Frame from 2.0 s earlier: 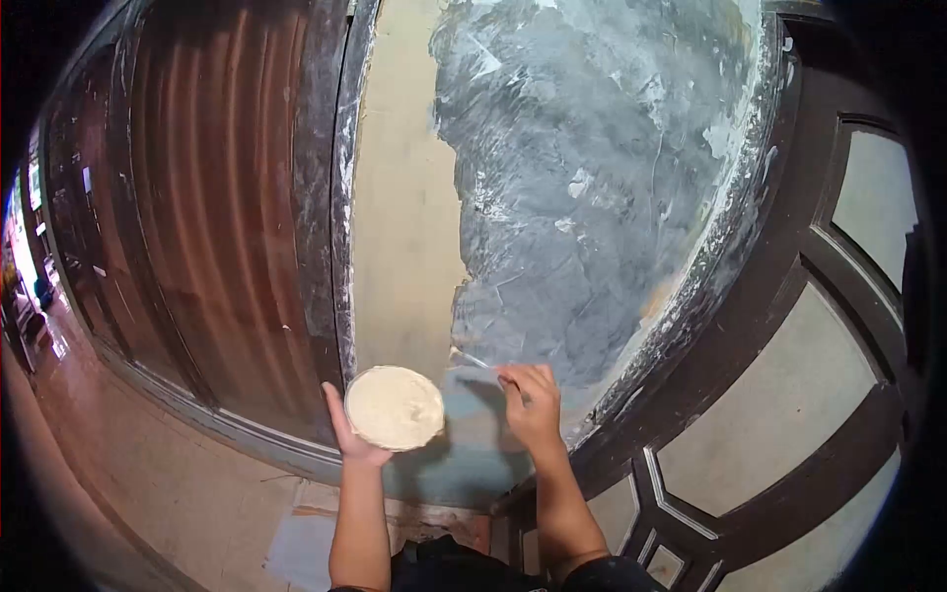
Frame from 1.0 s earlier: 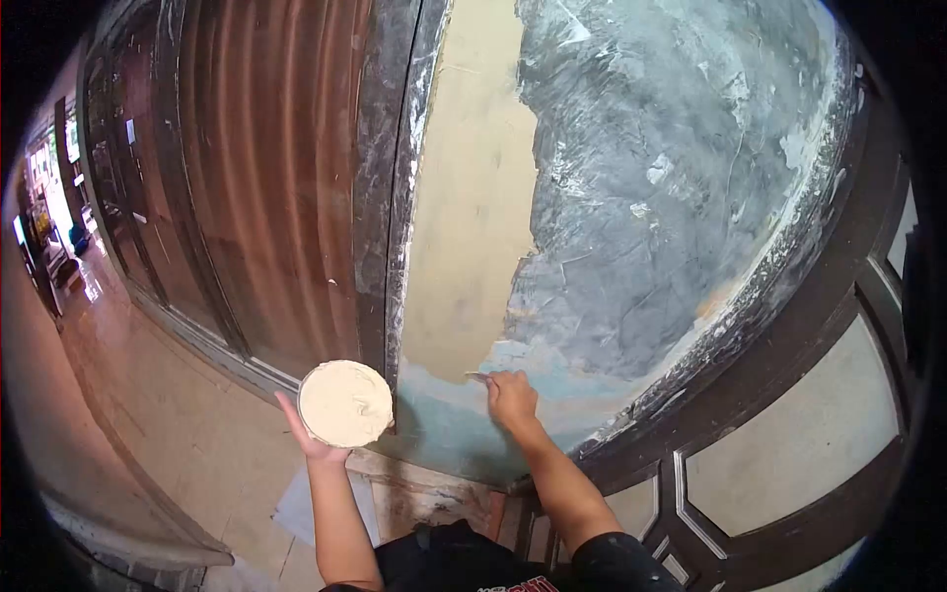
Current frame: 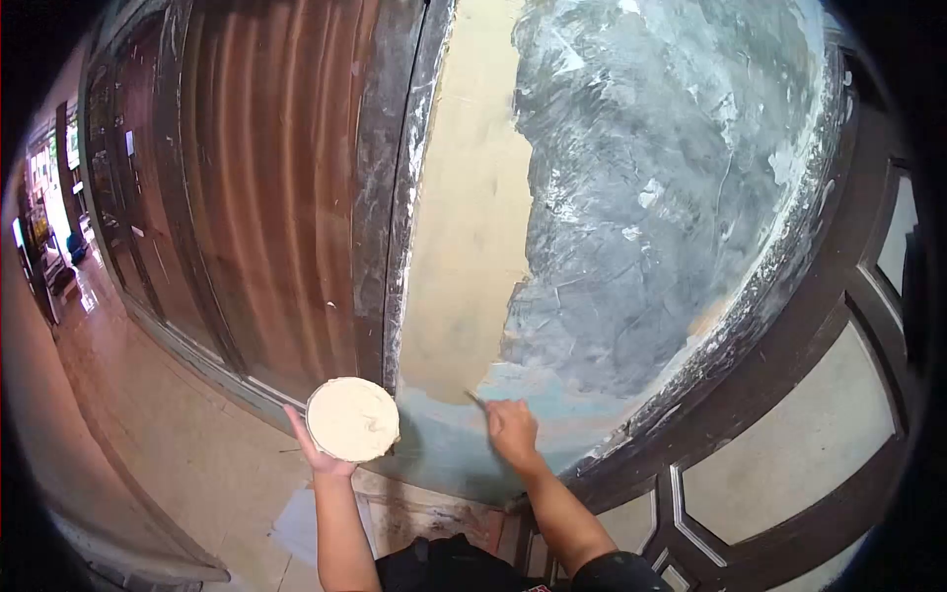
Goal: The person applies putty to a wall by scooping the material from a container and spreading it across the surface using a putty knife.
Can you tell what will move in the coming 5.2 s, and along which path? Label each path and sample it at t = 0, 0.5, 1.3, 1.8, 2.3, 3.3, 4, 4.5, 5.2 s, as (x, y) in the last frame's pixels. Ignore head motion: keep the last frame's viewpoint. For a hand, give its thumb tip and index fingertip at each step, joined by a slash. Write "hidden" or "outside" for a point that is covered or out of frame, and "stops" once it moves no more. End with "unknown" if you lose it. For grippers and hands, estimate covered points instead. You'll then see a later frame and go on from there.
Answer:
round container of cream putty: (352, 419) (349, 418) (381, 415) (400, 413) (400, 415) (358, 413) (353, 418) (354, 419) (372, 418)
red putty scraper: (478, 401) (470, 411) (505, 364) (481, 406) (469, 410) (493, 410) (487, 413) (483, 414) (505, 360)
left hand: (283, 409)/(334, 385) (281, 409)/(332, 385) (311, 396)/(368, 378) (330, 384)/(394, 370) (333, 384)/(404, 375) (288, 398)/(350, 378) (283, 406)/(341, 383) (284, 406)/(342, 383) (300, 400)/(361, 378)
right hand: (487, 409)/(486, 408) (480, 415)/(479, 414) (518, 382)/(516, 375) (503, 443)/(487, 427) (493, 439)/(476, 425) (503, 412)/(504, 411) (495, 413)/(497, 412) (490, 415)/(490, 413) (524, 375)/(520, 368)

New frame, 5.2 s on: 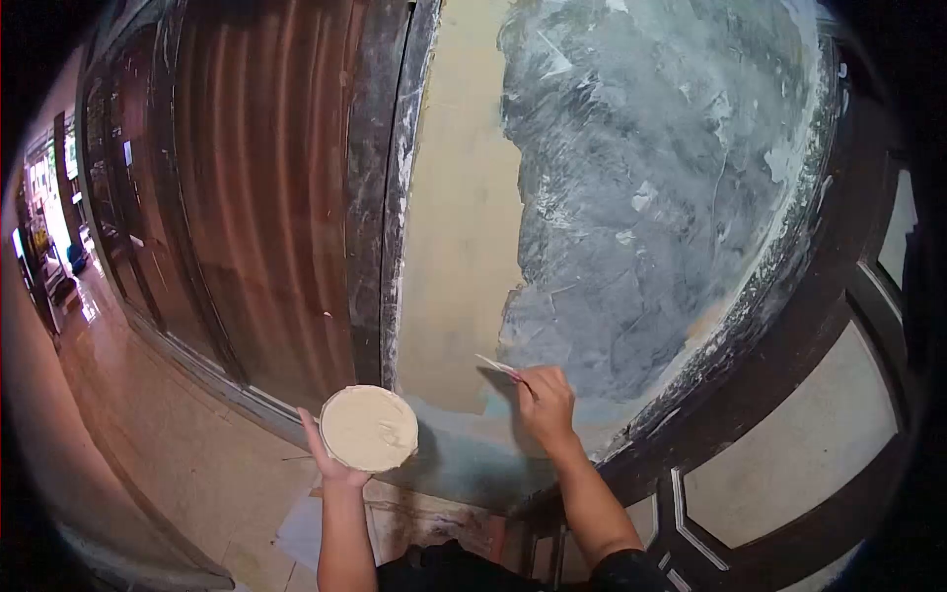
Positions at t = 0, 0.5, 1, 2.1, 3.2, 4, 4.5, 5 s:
round container of cream putty: (368, 428) (387, 427) (397, 431) (348, 437) (361, 432) stops
red putty scraper: (500, 369) (473, 404) (468, 415) (491, 399) (501, 372) (484, 406) (487, 399) (502, 355)
left hand: (297, 411)/(356, 389) (309, 404)/(380, 384) (322, 404)/(391, 388) (275, 427)/(331, 400) (287, 421)/(343, 395) (279, 426)/(333, 399) (281, 421)/(336, 396) (284, 422)/(341, 396)
right hand: (519, 383)/(516, 375) (494, 443)/(478, 427) (487, 449)/(472, 435) (507, 398)/(505, 397) (511, 380)/(511, 377) (499, 403)/(500, 402) (500, 402)/(500, 398) (516, 367)/(517, 362)

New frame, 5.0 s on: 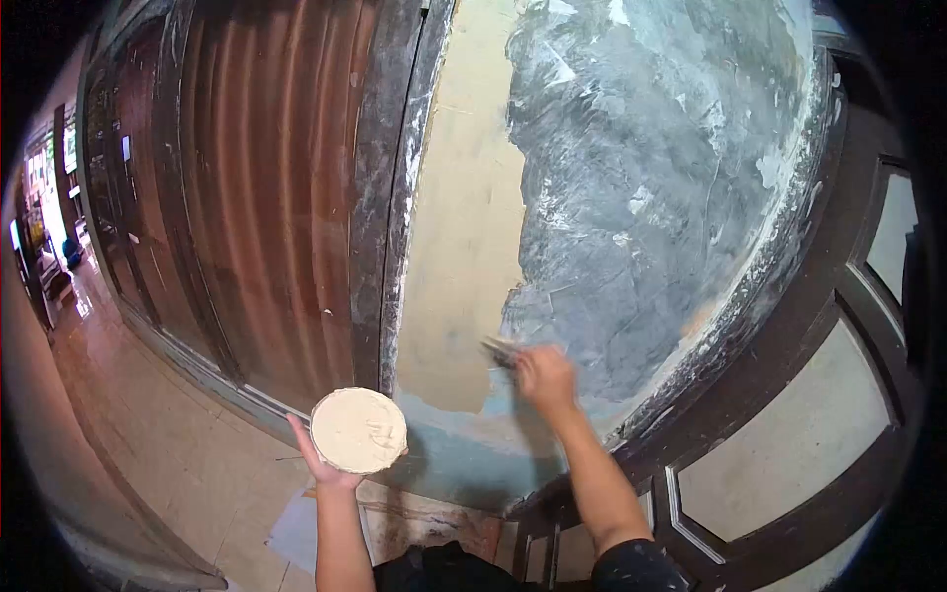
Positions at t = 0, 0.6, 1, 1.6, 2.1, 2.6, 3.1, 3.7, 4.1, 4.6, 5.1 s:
round container of cream putty: (358, 431) (358, 428) (355, 424) (366, 424) (394, 397) (403, 395) (424, 399) (407, 409) (388, 414) (383, 418) (376, 421)
red putty scraper: (502, 352) (491, 377) (559, 275) (557, 263) (491, 378) (490, 383) (486, 385) (516, 358) (506, 365) (500, 360) (493, 365)
left hand: (286, 416)/(343, 391) (288, 416)/(349, 394) (282, 412)/(341, 387) (293, 412)/(353, 386) (311, 371)/(392, 349) (321, 367)/(403, 347) (346, 368)/(423, 353) (333, 381)/(404, 368) (312, 390)/(380, 373) (307, 394)/(371, 375) (301, 398)/(367, 379)
right hand: (515, 364)/(517, 359) (506, 382)/(506, 377) (562, 290)/(564, 285) (575, 286)/(574, 277) (513, 412)/(496, 396) (504, 421)/(491, 405) (508, 422)/(494, 404) (535, 364)/(533, 361) (519, 373)/(520, 371) (512, 372)/(512, 369) (507, 378)/(507, 372)

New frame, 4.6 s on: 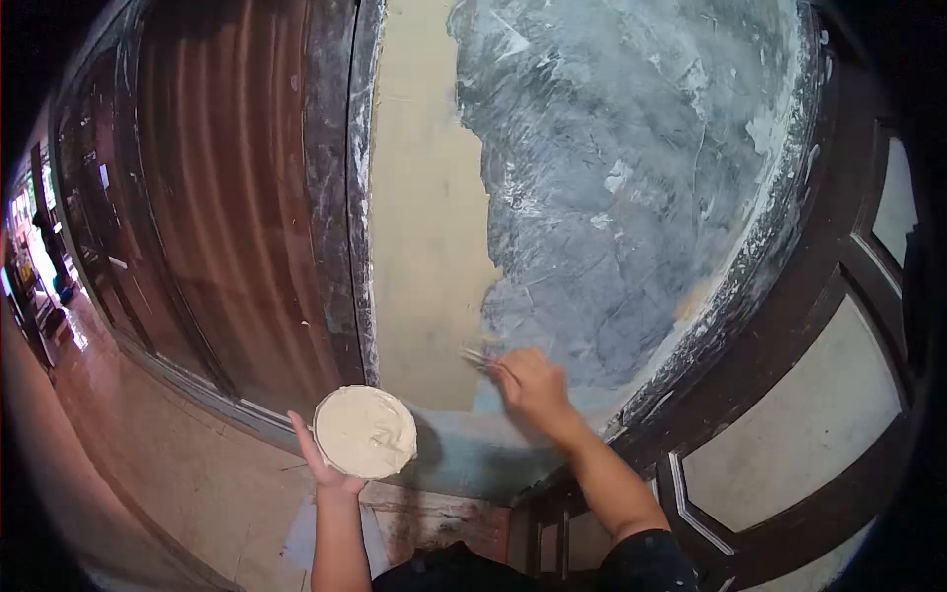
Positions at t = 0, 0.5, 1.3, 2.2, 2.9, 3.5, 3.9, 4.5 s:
round container of cream putty: (364, 432) (356, 437) (368, 433) (403, 410) (471, 402) (460, 436) (405, 451) (394, 444)
red putty scraper: (481, 361) (474, 366) (472, 345) (528, 329) (566, 363) (567, 339) (505, 367) (504, 337)
left hand: (285, 415)/(347, 389) (279, 420)/(343, 394) (290, 416)/(358, 393) (305, 388)/(391, 358) (366, 372)/(466, 342) (368, 416)/(451, 386) (318, 445)/(391, 409) (308, 433)/(377, 401)
right hand: (495, 372)/(494, 369) (490, 378)/(490, 372) (487, 353)/(488, 349) (557, 356)/(547, 341) (588, 413)/(576, 394) (593, 349)/(595, 341) (516, 364)/(521, 363) (517, 343)/(519, 339)

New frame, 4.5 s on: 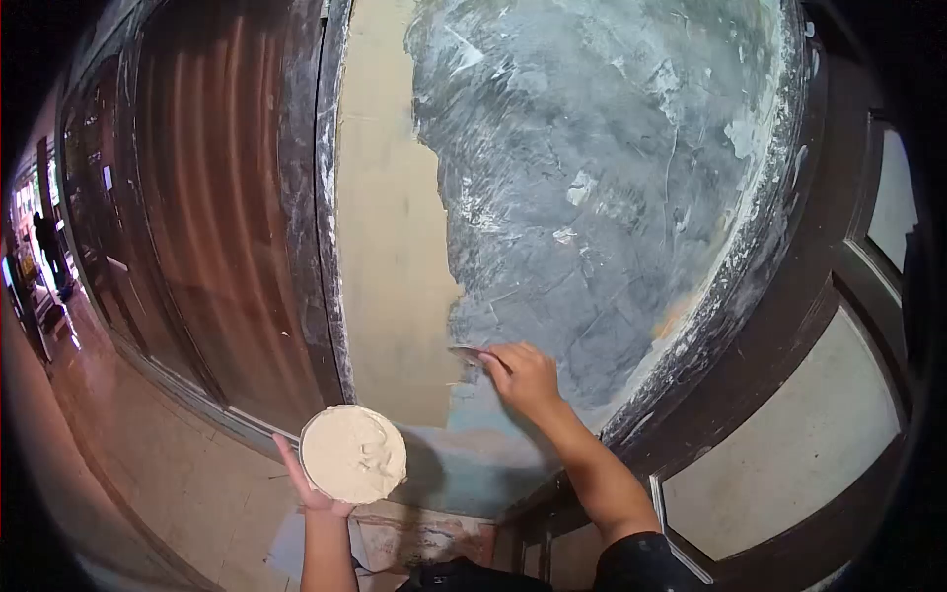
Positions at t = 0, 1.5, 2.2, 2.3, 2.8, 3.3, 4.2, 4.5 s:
round container of cream putty: (352, 454) (337, 455) (331, 447) (329, 448) (326, 455) (353, 446) (395, 450) (381, 449)
red putty scraper: (469, 354) (444, 397) (462, 338) (500, 286) (504, 263) (444, 390) (458, 380) (495, 315)
left hand: (272, 438)/(337, 411) (260, 441)/(321, 412) (253, 434)/(312, 405) (250, 434)/(312, 406) (249, 439)/(316, 411) (256, 421)/(346, 393) (295, 416)/(387, 394) (289, 422)/(369, 398)
right hand: (481, 360)/(485, 357) (454, 400)/(457, 397) (473, 349)/(482, 347) (495, 311)/(503, 309) (512, 286)/(512, 277) (474, 430)/(458, 414) (491, 408)/(479, 396) (513, 312)/(515, 303)

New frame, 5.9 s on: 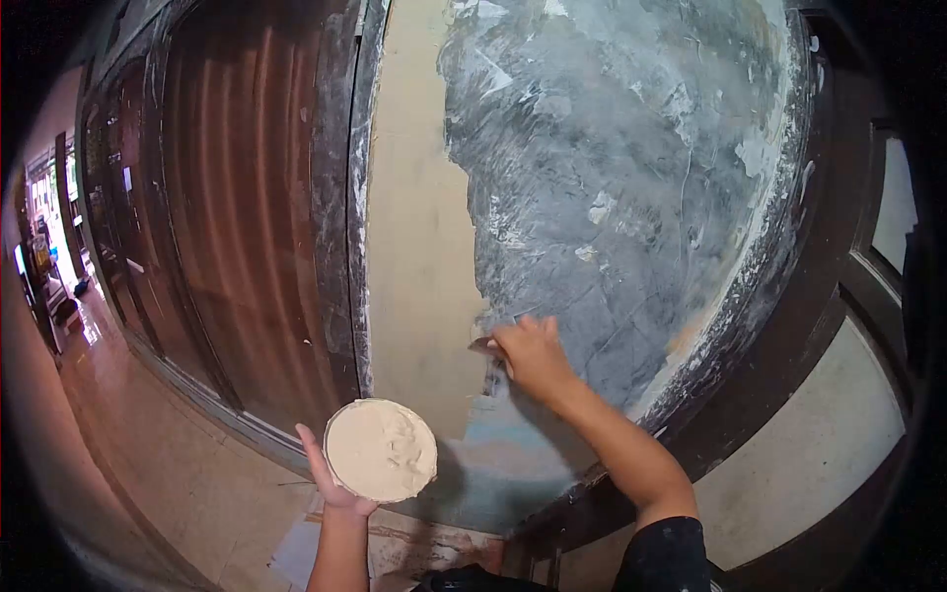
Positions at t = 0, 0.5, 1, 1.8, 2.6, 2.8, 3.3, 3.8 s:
round container of cream putty: (379, 450) (377, 451) (379, 455) (380, 458) (381, 456) (375, 461) (399, 443) (424, 409)
red putty scraper: (485, 345) (502, 303) (520, 276) (473, 377) (516, 289) (470, 411) (549, 263) (541, 347)
left hand: (295, 427)/(369, 405) (294, 430)/(368, 407) (295, 435)/(368, 412) (299, 439)/(366, 414) (300, 439)/(370, 416) (296, 442)/(368, 419) (309, 417)/(392, 393) (316, 380)/(420, 348)
right hand: (499, 343)/(500, 336) (515, 303)/(515, 302) (528, 282)/(529, 280) (482, 363)/(483, 362) (525, 292)/(530, 292) (476, 402)/(478, 398) (580, 262)/(580, 245) (566, 398)/(548, 379)

